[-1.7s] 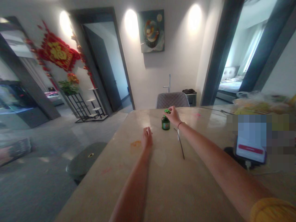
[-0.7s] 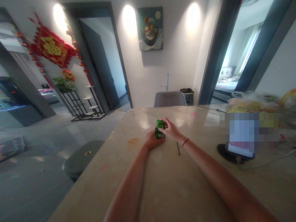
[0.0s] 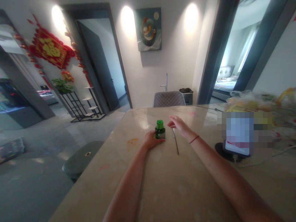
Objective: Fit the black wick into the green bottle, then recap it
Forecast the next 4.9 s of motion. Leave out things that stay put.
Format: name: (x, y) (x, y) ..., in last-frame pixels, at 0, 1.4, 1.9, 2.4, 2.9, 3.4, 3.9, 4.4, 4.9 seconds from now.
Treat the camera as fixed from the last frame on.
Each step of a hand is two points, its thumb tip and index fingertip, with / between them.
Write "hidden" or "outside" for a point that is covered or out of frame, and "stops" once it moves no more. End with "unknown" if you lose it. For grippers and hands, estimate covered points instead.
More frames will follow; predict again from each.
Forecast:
green glass bottle: (160, 133) (161, 124) (162, 125) (162, 125) (162, 125) (162, 125) (163, 129) (163, 135) (161, 131)
green bottle cap: (160, 124) (162, 116) (162, 116) (162, 116) (162, 116) (162, 116) (164, 119) (162, 124) (168, 120)
long black wick: (176, 141) (176, 141) (180, 140) (178, 135) stops
left hand: (164, 140)/(160, 133) (158, 136)/(159, 135) (158, 136)/(159, 135) unknown
right hand: (169, 118)/(166, 118) (160, 129)/(165, 118) (174, 133)/(175, 132) (172, 122)/(176, 129) (171, 126)/(176, 139) (161, 116)/(160, 112) (161, 121)/(163, 118) (160, 126)/(163, 124) (162, 121)/(167, 122)

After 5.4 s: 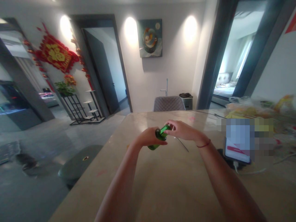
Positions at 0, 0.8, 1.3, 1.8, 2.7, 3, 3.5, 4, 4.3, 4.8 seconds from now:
right hand: (165, 132)/(164, 129) (164, 129)/(166, 127) (165, 128)/(164, 123) (167, 124)/(168, 124) (167, 124)/(164, 122) (165, 125)/(165, 122) (164, 129)/(162, 118) (164, 128)/(162, 120) (166, 127)/(164, 118) (166, 133)/(163, 121)

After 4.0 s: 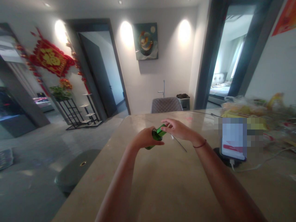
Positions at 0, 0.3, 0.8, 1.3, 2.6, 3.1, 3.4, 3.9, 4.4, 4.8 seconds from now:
green bottle cap: (161, 130) (162, 131) (162, 132) (162, 132) (164, 126) (179, 132) (182, 135) (181, 134) (180, 132) (179, 131)
right hand: (162, 130)/(160, 122) (163, 129)/(161, 120) (164, 134)/(161, 123) (164, 131)/(161, 123) (168, 127)/(166, 122) (182, 135)/(182, 132) (184, 138)/(184, 134) (182, 133)/(178, 130) (182, 135)/(179, 131) (180, 134)/(180, 126)

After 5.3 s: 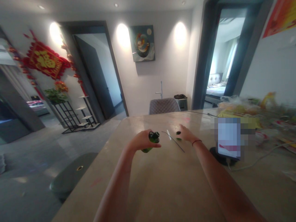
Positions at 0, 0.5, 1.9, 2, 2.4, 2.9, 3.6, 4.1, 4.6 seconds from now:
green glass bottle: (151, 141) (151, 134) (158, 138) (158, 139) stops
left hand: (160, 146)/(154, 138) (159, 138)/(153, 130) (156, 140)/(153, 131) (157, 142)/(154, 134) (157, 143)/(156, 138) (155, 144)/(160, 136) (160, 144)/(156, 135) (164, 146)/(159, 136) (165, 148)/(158, 138)
right hand: (177, 135)/(178, 124) (157, 147)/(152, 139) (161, 145)/(157, 137) (161, 146)/(157, 138) (162, 150)/(157, 140) (161, 146)/(161, 133) (165, 139)/(163, 132) (172, 137)/(172, 136) (174, 138)/(174, 137)

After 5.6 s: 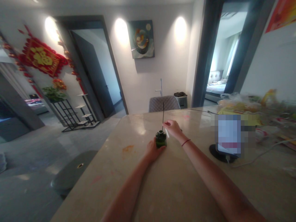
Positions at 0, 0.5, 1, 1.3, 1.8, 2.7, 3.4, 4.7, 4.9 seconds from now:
green glass bottle: (161, 140) (161, 140) (161, 140) (161, 140) (161, 141) (161, 141) (161, 140) (165, 133) (165, 131)
short white wick: (167, 134) (167, 134) (166, 133) (168, 134) (165, 123) (160, 131) (160, 132) (164, 125) (165, 123)
left hand: (164, 147)/(159, 139) (165, 147)/(159, 140) (165, 147)/(159, 139) (165, 147)/(159, 139) (165, 147)/(159, 139) (165, 147)/(159, 141) (164, 147)/(159, 140) (147, 142)/(149, 137) (148, 142)/(150, 137)
right hand: (163, 124)/(163, 126) (164, 128)/(163, 129) (169, 137)/(168, 139) (171, 134)/(170, 131) (168, 115)/(167, 114) (159, 130)/(157, 131) (160, 130)/(158, 131) (161, 133)/(167, 126) (162, 131)/(167, 126)

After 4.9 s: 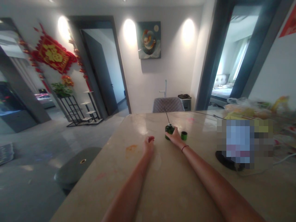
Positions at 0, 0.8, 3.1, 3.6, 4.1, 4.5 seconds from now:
green glass bottle: (170, 132) (165, 127) stops
long black wick: (167, 114) (162, 113) (160, 111) (159, 113) (163, 114) (163, 114)
short white wick: (170, 125) (166, 121) stops
left hand: (152, 142)/(154, 138) (153, 145)/(155, 139) (158, 123)/(163, 124) (152, 126)/(155, 125) (156, 126)/(159, 128) (157, 126)/(160, 127)
right hand: (166, 133)/(172, 127) (162, 132)/(169, 126) (167, 127)/(163, 124) unknown

